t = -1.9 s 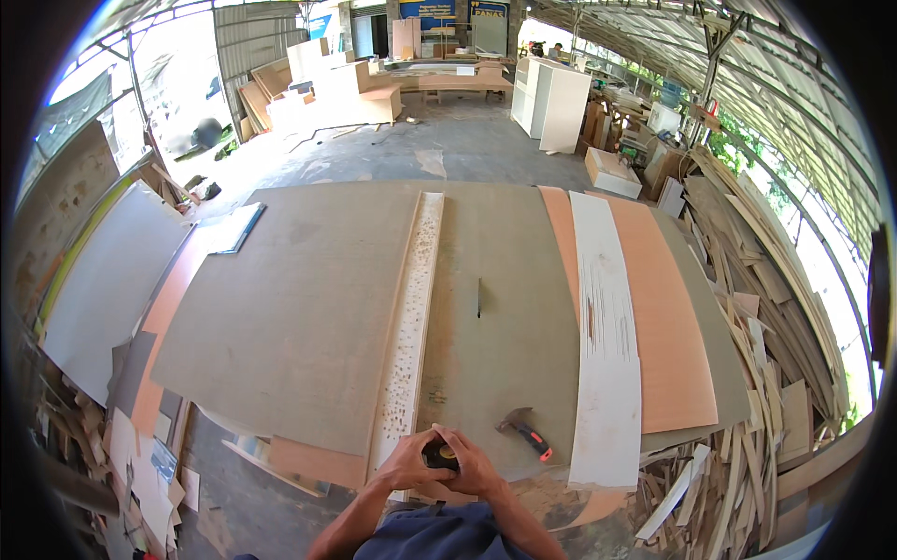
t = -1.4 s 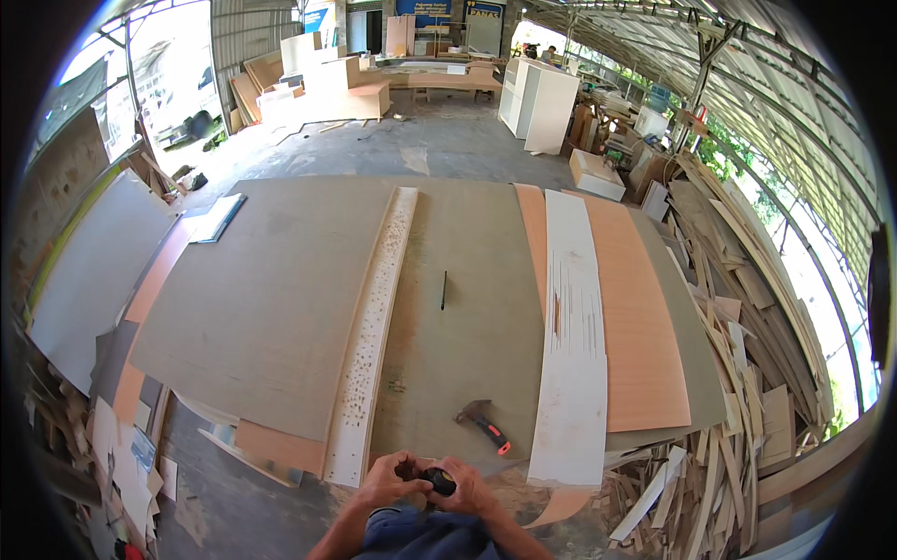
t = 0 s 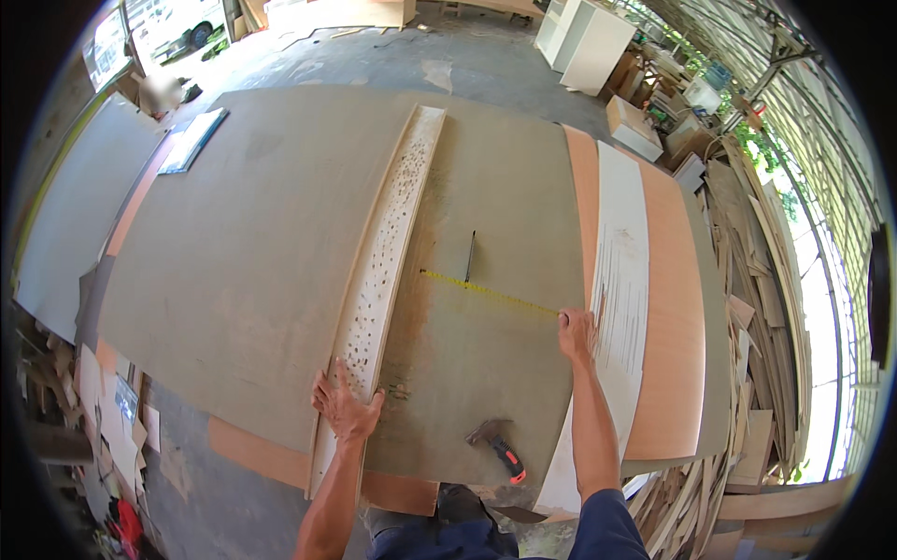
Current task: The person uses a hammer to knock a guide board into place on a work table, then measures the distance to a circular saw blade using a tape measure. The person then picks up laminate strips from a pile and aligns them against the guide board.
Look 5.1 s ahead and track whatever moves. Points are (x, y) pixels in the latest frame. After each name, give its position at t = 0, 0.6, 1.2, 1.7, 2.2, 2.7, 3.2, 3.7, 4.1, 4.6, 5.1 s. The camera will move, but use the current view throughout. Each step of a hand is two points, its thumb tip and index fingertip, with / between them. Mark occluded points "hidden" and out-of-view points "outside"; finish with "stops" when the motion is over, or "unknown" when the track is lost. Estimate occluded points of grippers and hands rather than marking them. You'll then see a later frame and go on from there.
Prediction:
black and yellow tape measure: (568, 319) (548, 289) (546, 292) (547, 293) (547, 293) (547, 291) (536, 290) (523, 287) stops
right hand: (563, 317)/(562, 317) (546, 287)/(546, 287) (545, 291)/(544, 290) (545, 290)/(545, 288) (545, 290)/(545, 288) (545, 290)/(545, 287) (535, 288)/(534, 286) (521, 286)/(520, 282) stops

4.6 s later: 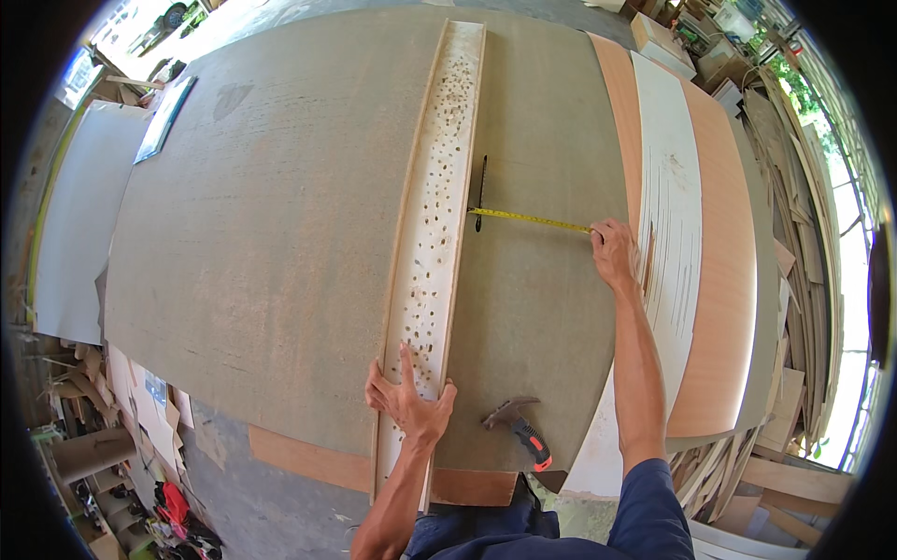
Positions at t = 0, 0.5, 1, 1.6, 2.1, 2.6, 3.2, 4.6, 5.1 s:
long guide board with nail holes: (433, 241) (432, 241) (434, 241) (436, 240) (436, 240) (436, 239) (436, 237) (435, 238) (439, 217)

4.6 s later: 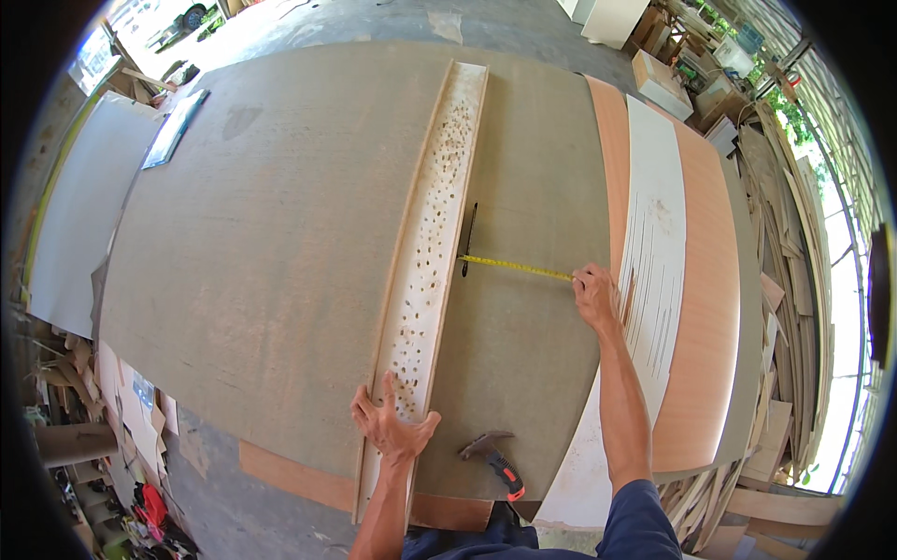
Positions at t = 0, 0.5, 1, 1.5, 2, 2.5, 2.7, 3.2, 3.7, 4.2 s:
black and yellow tape measure: (579, 283) (589, 286) (440, 358) (276, 421) stops
claw hammer with black and red handle: (496, 462) (496, 462) (496, 462) (496, 462) (496, 454) (436, 456) (413, 447) (405, 436) (432, 403) (437, 322)
long guide board with nail holes: (425, 280) (430, 260) (439, 279) (439, 279) (436, 296) (435, 293) (435, 293) stops
left hand: (426, 415)/(389, 376) (430, 410)/(389, 372) (420, 412)/(399, 374) (409, 403)/(387, 359) (434, 332)/(390, 285) unknown
right hand: (578, 280)/(576, 278) (580, 282)/(579, 282) (325, 393)/(320, 367) (378, 423)/(375, 403) (500, 468)/(523, 455) (436, 471)/(451, 460) (415, 465)/(429, 449) (410, 454)/(424, 445) (424, 418)/(439, 414) (438, 337)/(451, 337)

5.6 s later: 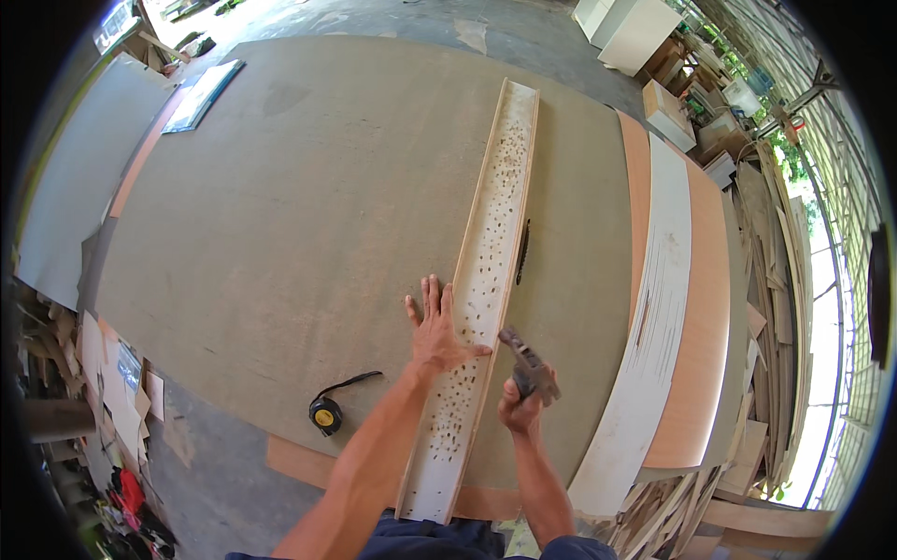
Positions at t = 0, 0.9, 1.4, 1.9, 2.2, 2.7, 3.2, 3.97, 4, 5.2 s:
claw hammer with black and red handle: (527, 378) (491, 312) (554, 170) (530, 173) (444, 202) (314, 319) stops
long guide board with nail holes: (482, 291) (484, 283) (485, 273) (484, 272) (473, 290) stops
white panel with saw cuts: (659, 319) (659, 319) (659, 319) (659, 319) (659, 319) (659, 319) (659, 319) (652, 353) (653, 356) (541, 400)
left hand: (485, 350)/(442, 285) (484, 348)/(444, 282) (489, 354)/(453, 281) (490, 355)/(458, 284) (477, 354)/(457, 291) (480, 348)/(450, 278) (509, 390)/(505, 365) (533, 486)/(524, 479) (533, 489)/(525, 482) outside/(441, 548)
right hand: (502, 369)/(516, 363) (490, 324)/(504, 331) (527, 183)/(536, 191) (514, 186)/(525, 193) (437, 215)/(454, 222) (446, 364)/(449, 351) (631, 498)/(626, 495) (680, 445)/(674, 442) (679, 444)/(674, 442) (570, 462)/(576, 439)

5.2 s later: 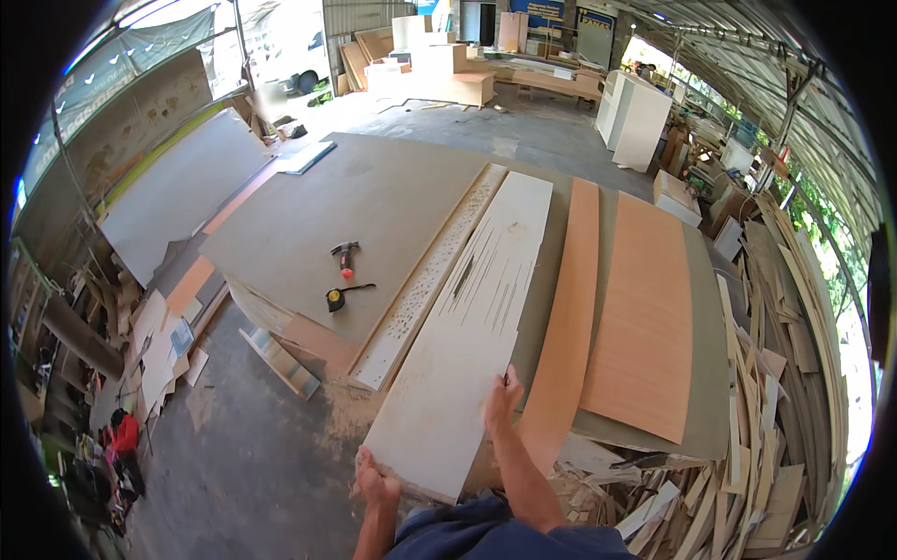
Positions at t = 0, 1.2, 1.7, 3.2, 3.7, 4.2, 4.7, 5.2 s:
white panel with saw cuts: (472, 319) (474, 284) (479, 281) (476, 281) (478, 278) (474, 278) (487, 278) (487, 278)
left hand: (361, 449)/(370, 438) (400, 408)/(400, 412) (403, 406)/(402, 411) (399, 411)/(400, 415) (402, 407)/(401, 413) (400, 411)/(398, 414) (391, 424)/(390, 426) (383, 435)/(382, 437)
right hand: (498, 378)/(505, 361) (484, 336)/(506, 323) (485, 334)/(507, 323) (481, 339)/(503, 328) (482, 332)/(497, 327) (481, 341)/(493, 338) (546, 324)/(560, 317) (581, 327)/(596, 320)

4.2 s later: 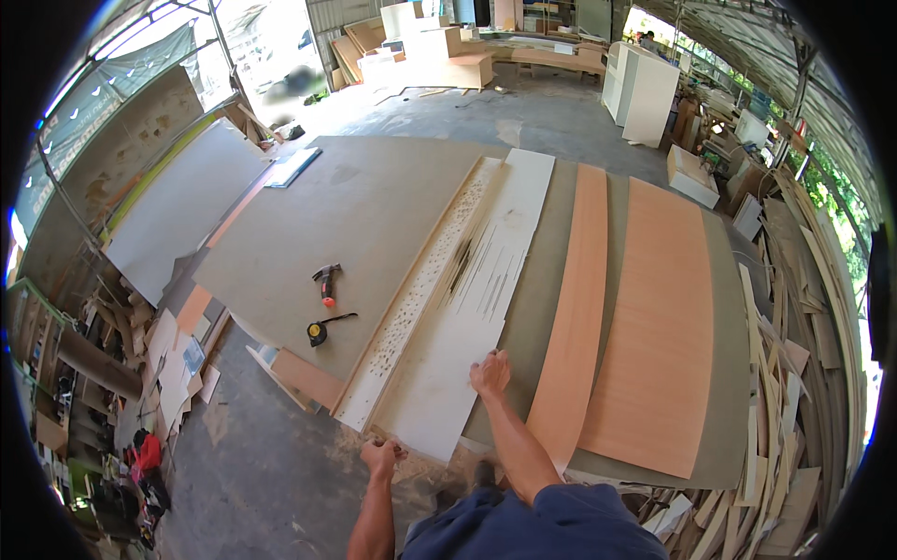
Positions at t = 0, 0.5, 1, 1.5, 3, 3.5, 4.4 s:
narrow orange laminate strip: (579, 322) (579, 322) (574, 335) (553, 364) (475, 557) outside (422, 461)
left hand: (393, 440)/(392, 443) (384, 453)/(384, 455) (375, 467)/(376, 468) (414, 416)/(421, 416) (476, 533)/(488, 523) outside (389, 485)/(396, 478)
right hand: (476, 365)/(489, 360) (548, 343)/(564, 335) (585, 352)/(603, 341) (559, 449)/(584, 435) outside outside (451, 456)/(482, 449)

